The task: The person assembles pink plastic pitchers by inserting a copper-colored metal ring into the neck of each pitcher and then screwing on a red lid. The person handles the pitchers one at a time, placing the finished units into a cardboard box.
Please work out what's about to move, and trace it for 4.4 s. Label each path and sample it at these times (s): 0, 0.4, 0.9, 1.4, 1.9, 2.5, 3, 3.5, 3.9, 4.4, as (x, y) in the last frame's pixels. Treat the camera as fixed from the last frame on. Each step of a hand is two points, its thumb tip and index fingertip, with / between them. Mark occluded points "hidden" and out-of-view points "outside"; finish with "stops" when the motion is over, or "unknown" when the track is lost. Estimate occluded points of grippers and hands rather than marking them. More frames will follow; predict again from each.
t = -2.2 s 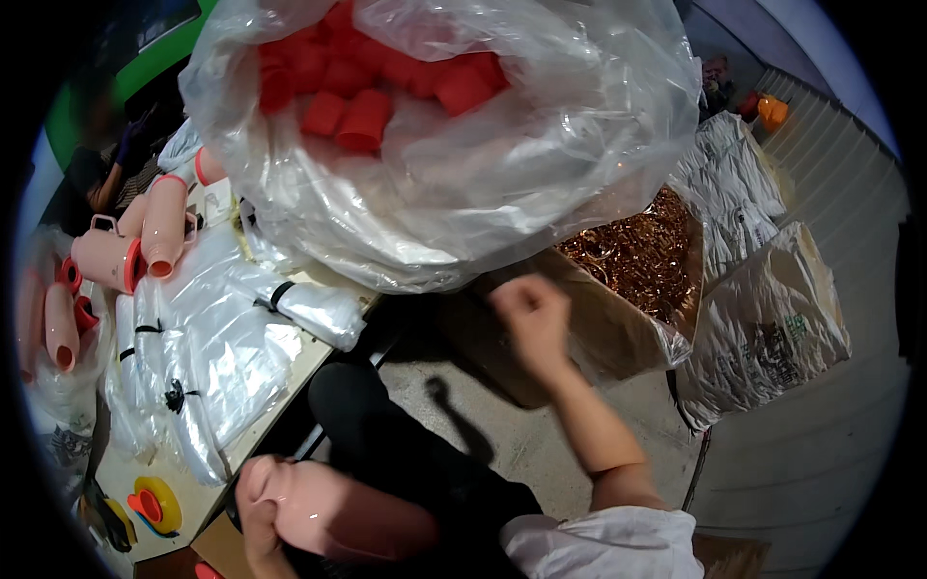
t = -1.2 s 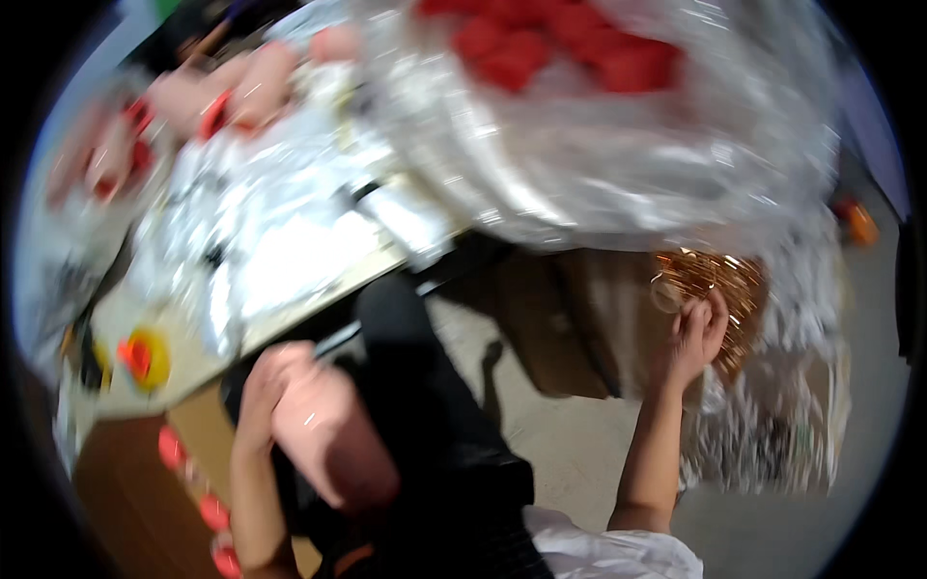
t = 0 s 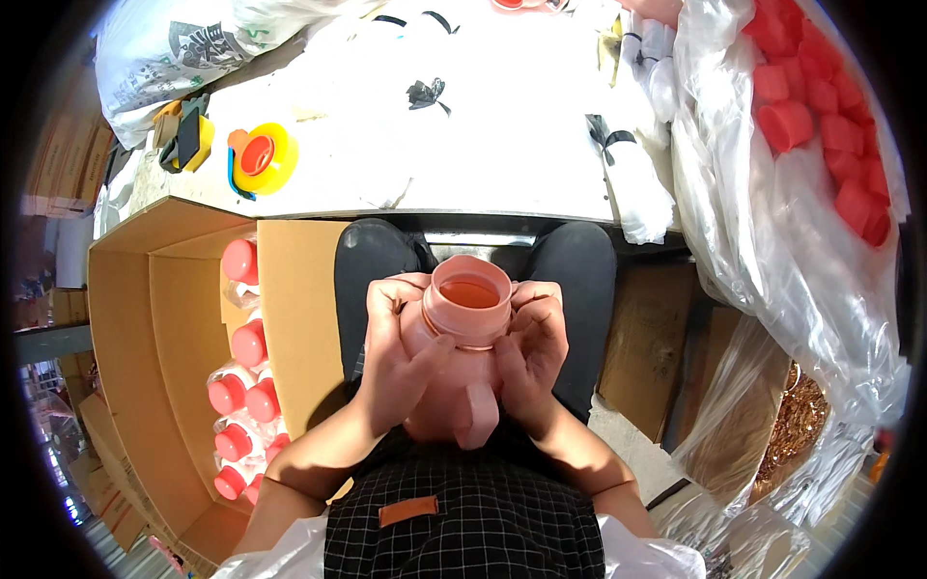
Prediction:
pink plastic pitcher: (461, 362) (449, 378) (458, 360) (412, 282) (446, 305) (531, 343) (529, 329) (527, 331) (500, 329) (209, 330)
copper metal ring: (466, 321) (449, 342) (452, 322) (442, 385) (477, 407) hidden hidden hidden hidden hidden
red plastic lid: (784, 126) (784, 126) (784, 126) (784, 126) (717, 173) hidden hidden hidden (427, 385) (318, 390)
clear plastic bag: hidden hidden hidden hidden hidden hidden (524, 144) (574, 192) (560, 260) (202, 322)
left hand: (446, 332)/(423, 292) (403, 337)/(402, 294) (397, 291)/(411, 279) (400, 278)/(431, 271) (409, 331)/(417, 301) (452, 332)/(472, 316) (509, 126)/(508, 135) (526, 180)/(528, 202) (466, 288)/(468, 232) (259, 391)/(257, 381)
right hand: (494, 333)/(508, 325) (489, 321)/(492, 307) (463, 344)/(470, 263) (686, 175)/(708, 147) (719, 194)/(721, 163) (584, 310)/(570, 260) (561, 272)/(564, 244) (597, 231)/(600, 224) (585, 325)/(584, 309) (317, 415)/(292, 346)

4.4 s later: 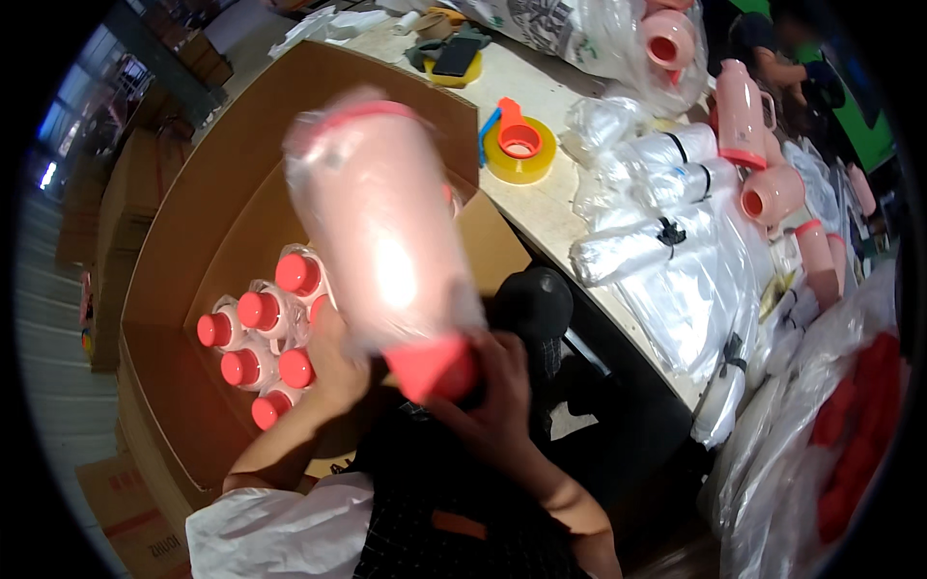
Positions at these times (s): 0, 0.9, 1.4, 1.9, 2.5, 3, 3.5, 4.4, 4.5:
pink plastic pitcher: (384, 232) hidden hidden hidden hidden hidden hidden (358, 242) (358, 242)
pink plastic pitcher: (668, 36) (668, 36) (668, 36) (701, 96) (701, 324) (556, 385) (550, 404) (606, 433) (609, 434)
copper metal ring: hidden hidden hidden hidden hidden hidden outside (720, 404) (693, 426)
red plastic lid: (433, 368) hidden hidden hidden hidden hidden hidden (343, 234) (343, 234)
left hand: (366, 318)/(368, 306) (652, 124)/(654, 65) (679, 80)/(711, 54) (683, 107)/(700, 76) (737, 296)/(747, 208) (628, 331)/(630, 319) (622, 351)/(622, 329) (640, 373)/(652, 332) (642, 375)/(652, 334)
right hand: (427, 391)/(465, 324) (616, 307)/(624, 295) (651, 308)/(660, 300) (619, 312)/(627, 302) (648, 399)/(709, 338) outside outside (730, 430)/(732, 416) (716, 424)/(717, 412)

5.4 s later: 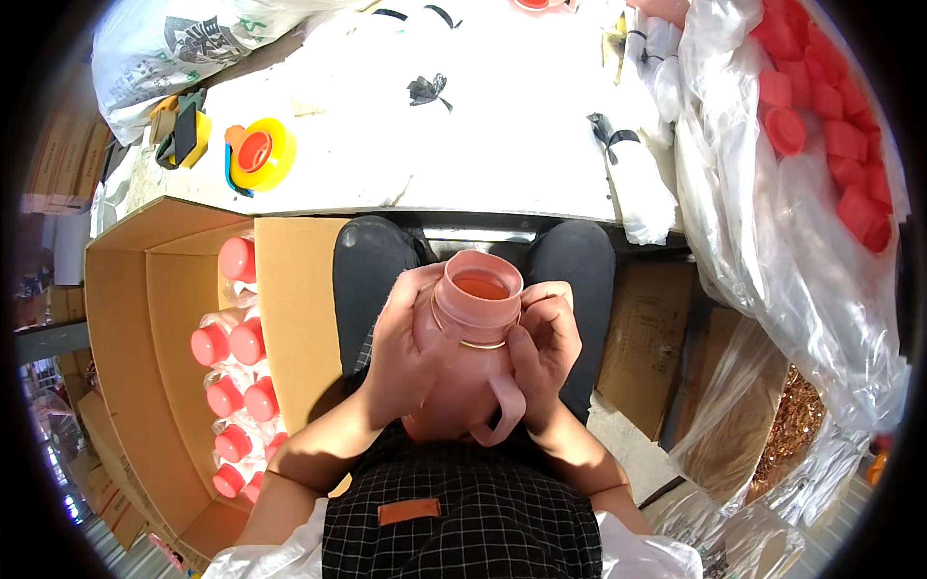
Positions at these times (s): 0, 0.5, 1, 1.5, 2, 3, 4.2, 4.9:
pink plastic pitcher: (466, 355) (470, 364) (470, 372) (479, 371) (489, 307) (522, 330) (525, 327) (250, 314)
copper metal ring: (474, 318) (476, 334) (473, 344) (466, 333) (461, 368) hidden hidden hidden
red plastic lid: (784, 130) (784, 130) (784, 130) (784, 130) (784, 130) hidden hidden (353, 412)
clear plastic bag: hidden hidden hidden hidden hidden hidden (581, 225) (253, 288)
left hand: (453, 317)/(452, 270) (458, 353)/(449, 282) (428, 326)/(448, 280) (448, 286)/(469, 259) (438, 333)/(459, 313) (437, 354)/(462, 304) (498, 194)/(501, 197) (292, 405)/(277, 397)
right hand: (505, 326)/(519, 322) (506, 342)/(525, 302) (504, 309)/(504, 277) (499, 288)/(490, 259) (551, 390)/(580, 350) (614, 279)/(575, 255) (650, 237)/(653, 237) (370, 428)/(354, 350)

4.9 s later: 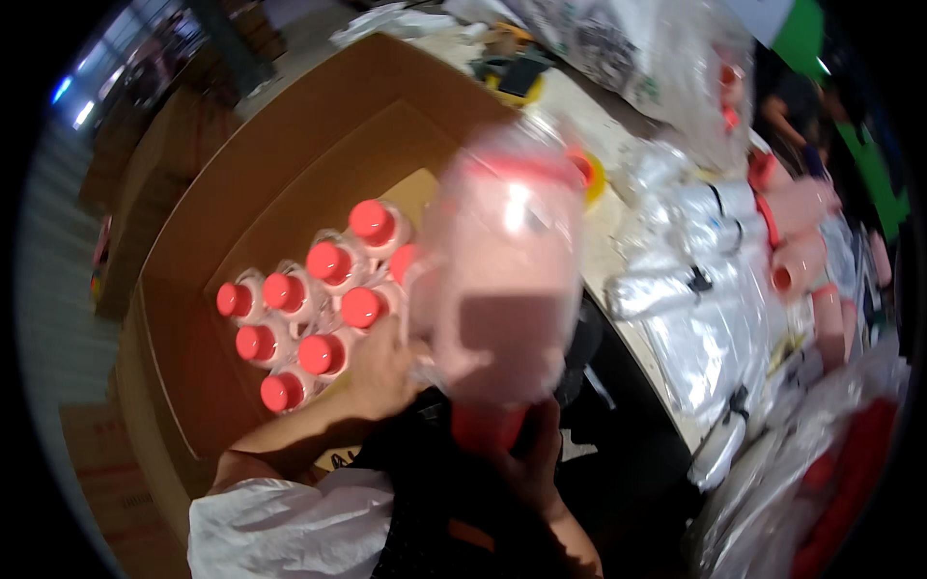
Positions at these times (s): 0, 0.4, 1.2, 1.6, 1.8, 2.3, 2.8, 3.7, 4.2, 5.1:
pink plastic pitcher: (500, 282) (290, 248) hidden hidden hidden hidden hidden (297, 264) stops
pink plastic pitcher: (801, 265) (801, 265) (801, 265) (810, 267) (828, 275) (606, 434) (571, 427) (579, 455) (572, 457) (567, 461)
copper metal ring: hidden hidden hidden hidden hidden hidden outside (679, 442) (612, 437) (602, 444)
red plastic lid: (488, 424) (275, 232) hidden hidden hidden hidden hidden (287, 258) stops
clear plastic bag: (503, 261) (295, 257) hidden hidden hidden hidden hidden hidden hidden hidden
left hand: (415, 356)/(417, 340) (265, 272)/(270, 280) (713, 243)/(720, 210) (780, 294)/(803, 280) (816, 279)/(838, 268) (676, 403)/(684, 370) (633, 394)/(635, 388) (653, 396)/(660, 386) (611, 418)/(623, 397) (597, 414)/(620, 401)
right hand: (468, 439)/(518, 382) (340, 320)/(346, 270) (652, 342)/(664, 329) (652, 353)/(655, 346) (680, 349)/(689, 342) (601, 473)/(630, 440) outside (655, 481)/(669, 475) (618, 457)/(625, 464) (625, 452)/(638, 445)

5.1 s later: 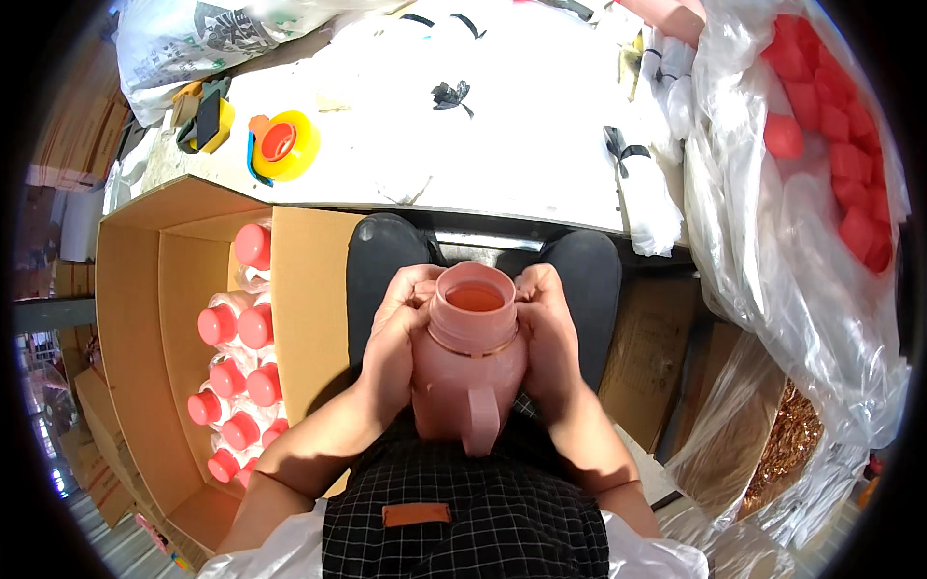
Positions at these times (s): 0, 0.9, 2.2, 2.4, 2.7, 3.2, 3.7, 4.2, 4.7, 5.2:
pink plastic pitcher: (468, 362) (475, 295) (531, 345) (520, 347) (524, 336) (524, 336) (524, 336) (398, 301) (204, 336) (204, 366)
pink plastic pitcher: (666, 14) (666, 14) (666, 14) (666, 14) (666, 14) (666, 14) (666, 14) (666, 14) (666, 14) (650, 4)
copper metal ring: (472, 326) (467, 374) hidden hidden hidden hidden hidden hidden hidden hidden
red plastic lid: (782, 136) (782, 136) hidden hidden hidden hidden hidden hidden (178, 331) (195, 366)
clear plastic bag: hidden hidden hidden (544, 158) (553, 166) (579, 155) (588, 249) (393, 267) (215, 341) hidden
left hand: (429, 309)/(448, 275) (435, 323)/(450, 298) (571, 274)/(578, 258) (534, 156)/(532, 153) (534, 136)/(530, 143) (566, 172)/(568, 194) (528, 213)/(521, 223) (360, 376)/(336, 356) (205, 371)/(212, 372) (210, 385)/(199, 393)
right hand: (512, 308)/(517, 291) (538, 406)/(557, 371) (578, 346)/(574, 266) (571, 324)/(566, 261) (573, 228)/(578, 223) (580, 216)/(579, 215) (655, 270)/(652, 271) (437, 407)/(437, 358) (233, 383)/(200, 334) (619, 33)/(673, 43)

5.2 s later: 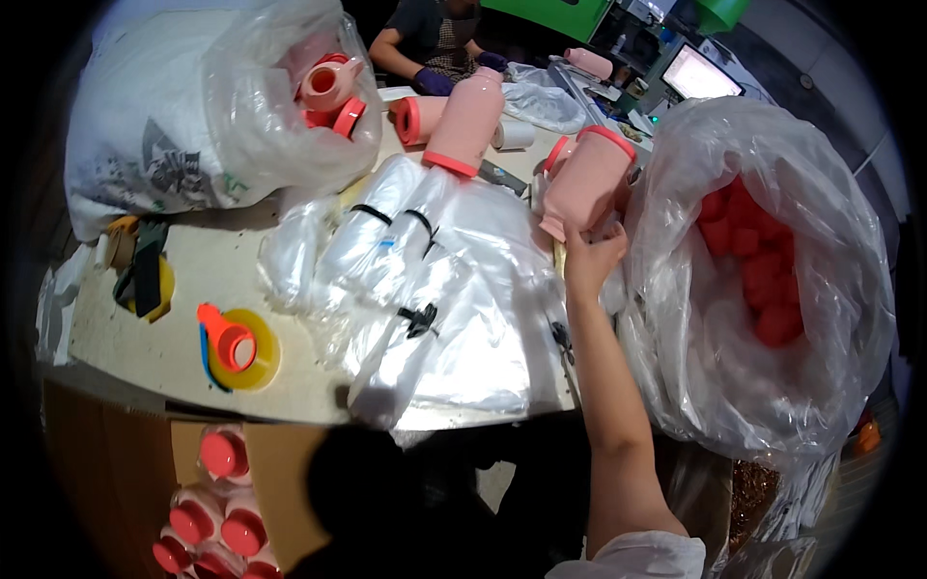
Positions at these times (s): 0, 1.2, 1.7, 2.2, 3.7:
pink plastic pitcher: (587, 181) (526, 549) (491, 547) (488, 541) (519, 552)
copper metal ring: hidden (742, 467) (723, 456) (739, 484) (509, 521)
left hand: (182, 567)/(172, 573) (511, 523)/(497, 456) (481, 501)/(467, 455) (464, 490)/(462, 457) (498, 528)/(479, 513)
right hand: (564, 226)/(610, 226) (722, 478)/(720, 476) (710, 466)/(712, 463) (735, 482)/(741, 480) (533, 528)/(546, 525)

